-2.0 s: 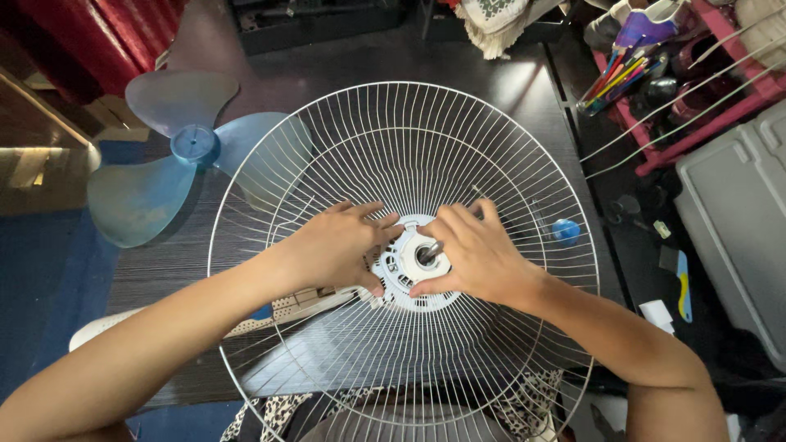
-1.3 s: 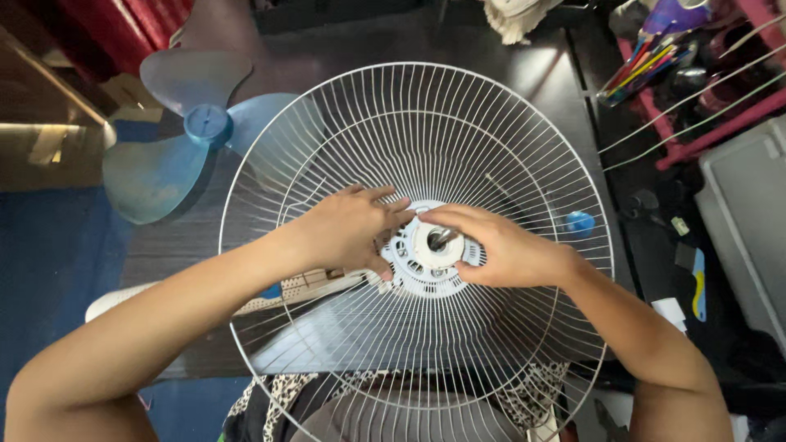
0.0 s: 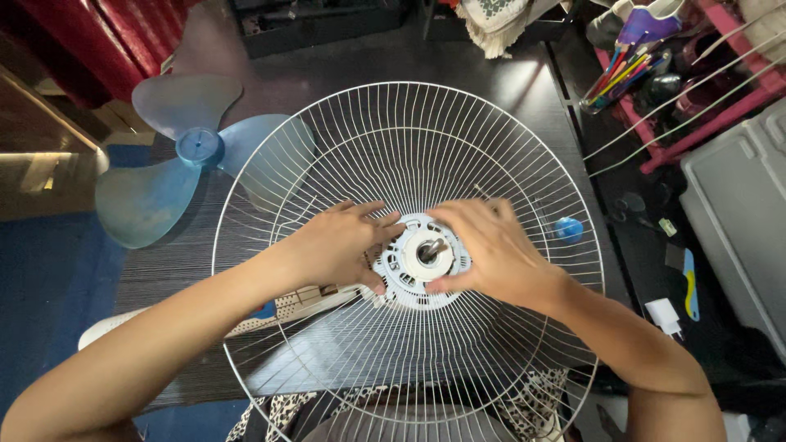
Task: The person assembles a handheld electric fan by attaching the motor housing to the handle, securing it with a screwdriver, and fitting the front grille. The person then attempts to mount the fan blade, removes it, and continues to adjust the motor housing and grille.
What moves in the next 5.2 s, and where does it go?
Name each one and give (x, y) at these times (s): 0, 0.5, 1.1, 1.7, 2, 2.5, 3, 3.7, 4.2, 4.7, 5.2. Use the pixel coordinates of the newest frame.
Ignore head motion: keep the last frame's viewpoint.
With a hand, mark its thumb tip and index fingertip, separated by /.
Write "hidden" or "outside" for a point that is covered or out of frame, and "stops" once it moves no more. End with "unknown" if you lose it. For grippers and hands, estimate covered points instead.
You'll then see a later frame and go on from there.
right hand: (426, 297)/(433, 211) (408, 281)/(422, 229) (410, 282)/(426, 228) (416, 291)/(423, 226) (422, 290)/(413, 229) (429, 292)/(402, 215) (431, 298)/(414, 199) (429, 298)/(410, 201) (415, 282)/(429, 233) (439, 300)/(431, 212) (416, 283)/(427, 222)

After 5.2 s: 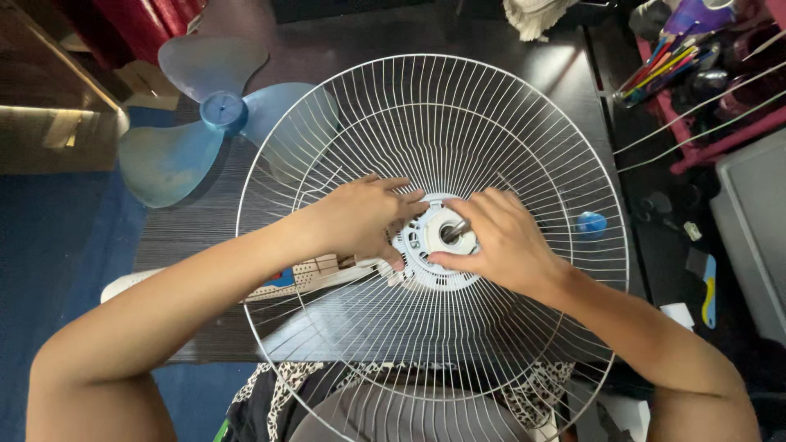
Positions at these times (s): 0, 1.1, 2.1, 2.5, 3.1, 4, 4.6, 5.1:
left hand: (390, 273)/(422, 204) (391, 275)/(406, 217) (392, 277)/(419, 205) stops
right hand: (434, 266)/(450, 204) (449, 272)/(413, 191) (440, 268)/(448, 223) (416, 256)/(468, 227) (454, 267)/(453, 221) (461, 254)/(433, 238) (419, 251)/(476, 238) (451, 273)/(436, 197)

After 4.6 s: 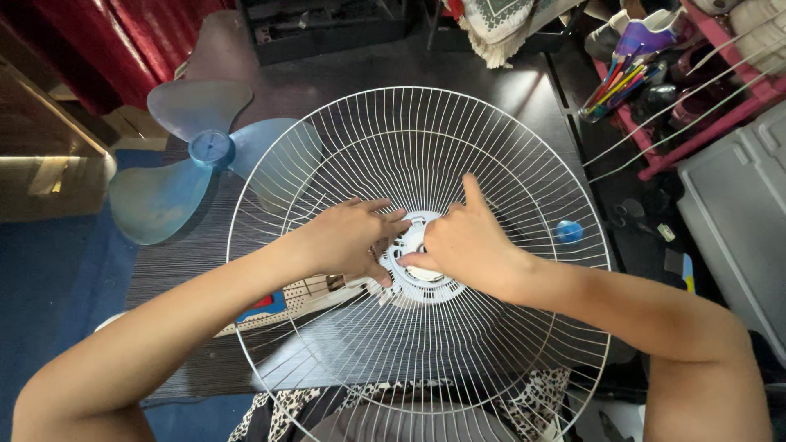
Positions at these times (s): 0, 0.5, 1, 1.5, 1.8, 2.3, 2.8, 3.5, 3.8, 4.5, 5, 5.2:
right hand: (405, 268)/(459, 252) (437, 287)/(418, 215) (429, 286)/(428, 230) (428, 287)/(429, 229) (447, 285)/(426, 245) (434, 289)/(427, 229) (437, 296)/(423, 215) (442, 293)/(421, 224) (430, 291)/(417, 235) (433, 295)/(420, 241) (434, 304)/(430, 221) (449, 288)/(450, 218)

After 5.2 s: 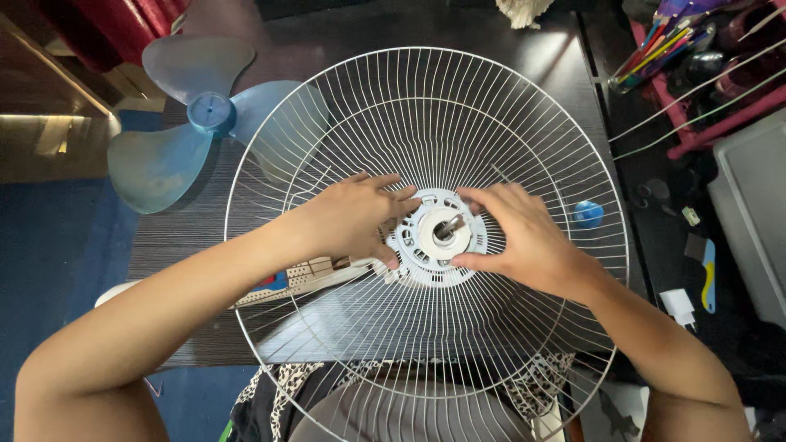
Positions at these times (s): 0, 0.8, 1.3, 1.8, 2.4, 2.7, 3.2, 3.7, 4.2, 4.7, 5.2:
right hand: (459, 268)/(462, 193) (435, 275)/(454, 204) (446, 273)/(452, 183) (449, 270)/(453, 192) (458, 255)/(458, 195) (460, 252)/(459, 194) (456, 261)/(461, 185) (464, 256)/(459, 203) (467, 243)/(458, 204) (469, 247)/(466, 194) (460, 267)/(447, 204)

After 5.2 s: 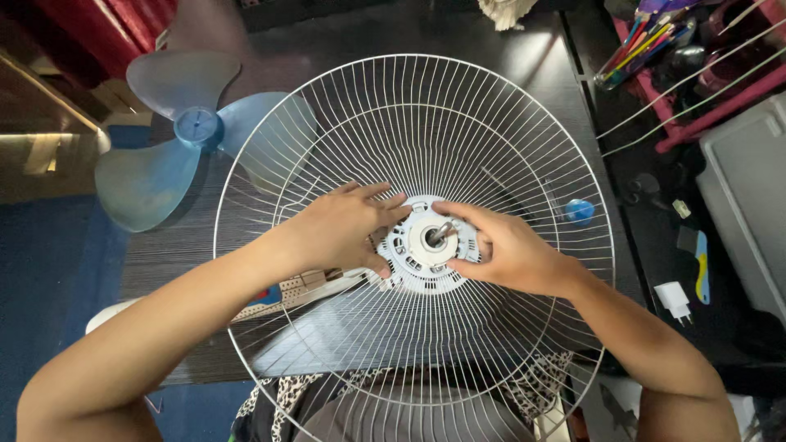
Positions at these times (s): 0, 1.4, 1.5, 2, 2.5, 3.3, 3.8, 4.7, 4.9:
white plastic lock nut: (434, 239) (440, 236) (441, 235) (428, 236) (428, 227) (423, 223) hidden hidden hidden
blue three-blade fan propeller: (198, 128) (198, 128) (198, 128) (198, 128) (204, 117) outside (438, 201) stops
left hand: (377, 281)/(410, 208) (386, 273)/(412, 205) (389, 270)/(416, 205) (216, 50)/(193, 13) (231, 137)/(188, 97) outside (420, 252)/(443, 192) (421, 253)/(436, 186) (422, 252)/(438, 187)
right hand: (451, 269)/(436, 208) (435, 266)/(445, 208) (432, 265)/(445, 211) (434, 271)/(421, 212) (429, 260)/(430, 205) (424, 253)/(435, 199) (515, 245)/(490, 204) (630, 240)/(619, 235) (606, 204)/(608, 191)

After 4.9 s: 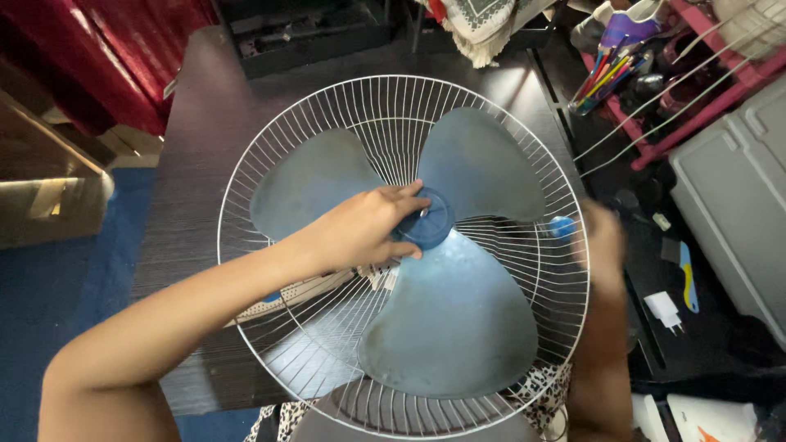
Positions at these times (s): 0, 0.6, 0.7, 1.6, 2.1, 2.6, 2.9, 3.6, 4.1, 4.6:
blue three-blade fan propeller: (424, 217) (411, 224) (412, 227) (406, 227) (414, 228) stops
small blue blade cap: (561, 227) (580, 133) (486, 150) (415, 219) (423, 223) (426, 219) (425, 224) (426, 221) (423, 216) (420, 217)
left hand: (413, 259)/(424, 200) (409, 240)/(432, 202) (406, 240)/(429, 206) (404, 255)/(430, 189) stops
right hand: (583, 216)/(584, 205) (566, 162)/(594, 136) (494, 169)/(506, 138) (430, 229)/(419, 218) (419, 233)/(411, 222) (408, 228)/(411, 212) (407, 243)/(404, 229) (407, 241)/(407, 227) (421, 234)/(417, 213) (438, 226)/(427, 191)

